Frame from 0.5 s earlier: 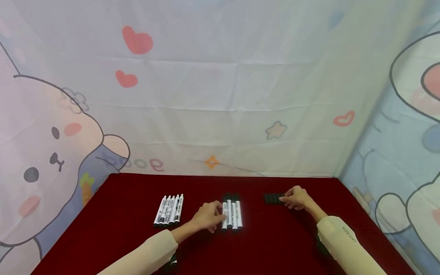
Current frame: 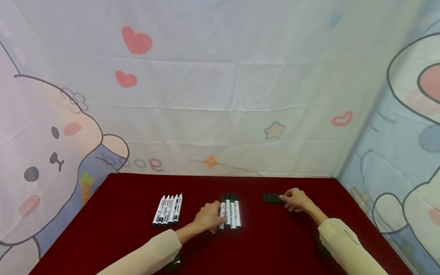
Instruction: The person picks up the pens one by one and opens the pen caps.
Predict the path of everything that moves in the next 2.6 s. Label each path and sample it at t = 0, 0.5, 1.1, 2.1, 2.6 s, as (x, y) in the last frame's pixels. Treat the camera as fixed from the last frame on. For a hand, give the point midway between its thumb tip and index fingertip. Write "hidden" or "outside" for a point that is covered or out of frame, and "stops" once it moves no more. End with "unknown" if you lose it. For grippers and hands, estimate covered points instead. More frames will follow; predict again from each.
white marker pen: (222, 216) (214, 217) (213, 214) (221, 222) (221, 223)
black marker cap: (223, 199) (221, 202) (228, 203) (239, 223) (240, 224)
left hand: (221, 211) (213, 213) (213, 212) (226, 219) (226, 219)
right hand: (277, 193) (278, 197) (252, 204) (236, 220) (236, 220)

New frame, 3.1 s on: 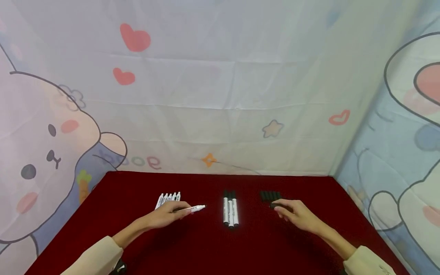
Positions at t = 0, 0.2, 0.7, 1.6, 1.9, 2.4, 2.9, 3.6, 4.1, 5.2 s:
white marker pen: (190, 209) (195, 207) (180, 200) (154, 206) stops
white marker pen: (225, 212) (225, 212) (225, 212) (225, 212) (225, 212) (225, 212) (225, 212) (226, 211) (214, 213) (218, 223)
black marker cap: (274, 205) (268, 212) (264, 218) (267, 215) (274, 209) (290, 193) (284, 197) stops
black marker cap: (225, 193) (225, 193) (225, 193) (225, 193) (225, 193) (225, 193) (225, 193) (227, 194) (222, 198) (235, 221)
left hand: (194, 207) (196, 205) (182, 198) (159, 198) (159, 199) (168, 190) (207, 199) (225, 201) (214, 208) (217, 217)
right hand: (265, 202) (262, 208) (258, 214) (262, 212) (268, 206) (283, 190) (280, 191) (280, 193) (276, 199) (233, 216)

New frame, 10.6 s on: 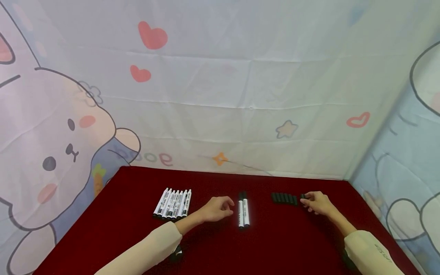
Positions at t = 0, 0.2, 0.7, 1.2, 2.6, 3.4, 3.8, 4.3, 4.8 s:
white marker pen: (241, 215) (241, 215) (243, 214) (241, 214) (228, 223) (233, 224) (234, 222) (235, 222) (204, 207)
black marker cap: (241, 196) (241, 196) (242, 196) (242, 198) (248, 223) (250, 225) (251, 223) (252, 223) (289, 214)
left hand: (230, 204) (236, 204) (241, 206) (239, 207) (226, 218) (234, 220) (235, 218) (235, 218) (205, 206)
right hand: (297, 194) (296, 194) (294, 195) (295, 195) (255, 210) (244, 222) (246, 221) (248, 221) (278, 212)

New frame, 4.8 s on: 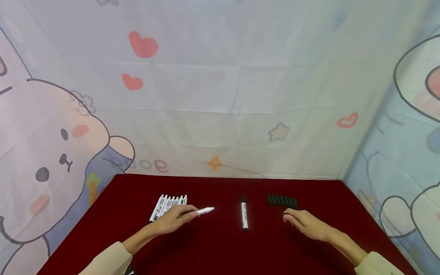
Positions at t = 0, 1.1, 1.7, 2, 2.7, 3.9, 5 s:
white marker pen: (199, 212) (183, 207) (159, 199) (154, 200) (152, 207) hidden (151, 208)
black marker cap: (285, 215) (271, 226) (274, 229) (274, 228) (276, 231) (292, 213) (300, 199)
left hand: (201, 210) (184, 206) (162, 197) (158, 196) (155, 201) (177, 196) (233, 207)
right hand: (275, 213) (265, 223) (268, 225) (269, 224) (270, 225) (285, 210) (294, 196)

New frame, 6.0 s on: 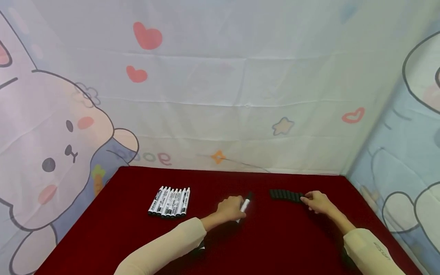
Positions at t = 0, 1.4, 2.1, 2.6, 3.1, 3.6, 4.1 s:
white marker pen: (243, 209) (230, 218) (231, 216) (233, 215) (233, 217) (209, 202) hidden
black marker cap: (250, 196) (247, 219) (248, 216) (249, 214) (249, 218) (289, 201) hidden
left hand: (241, 206) (228, 215) (234, 213) (234, 211) (233, 214) (207, 201) unknown
right hand: (298, 193) (242, 216) (241, 214) (244, 213) (245, 216) (278, 200) unknown

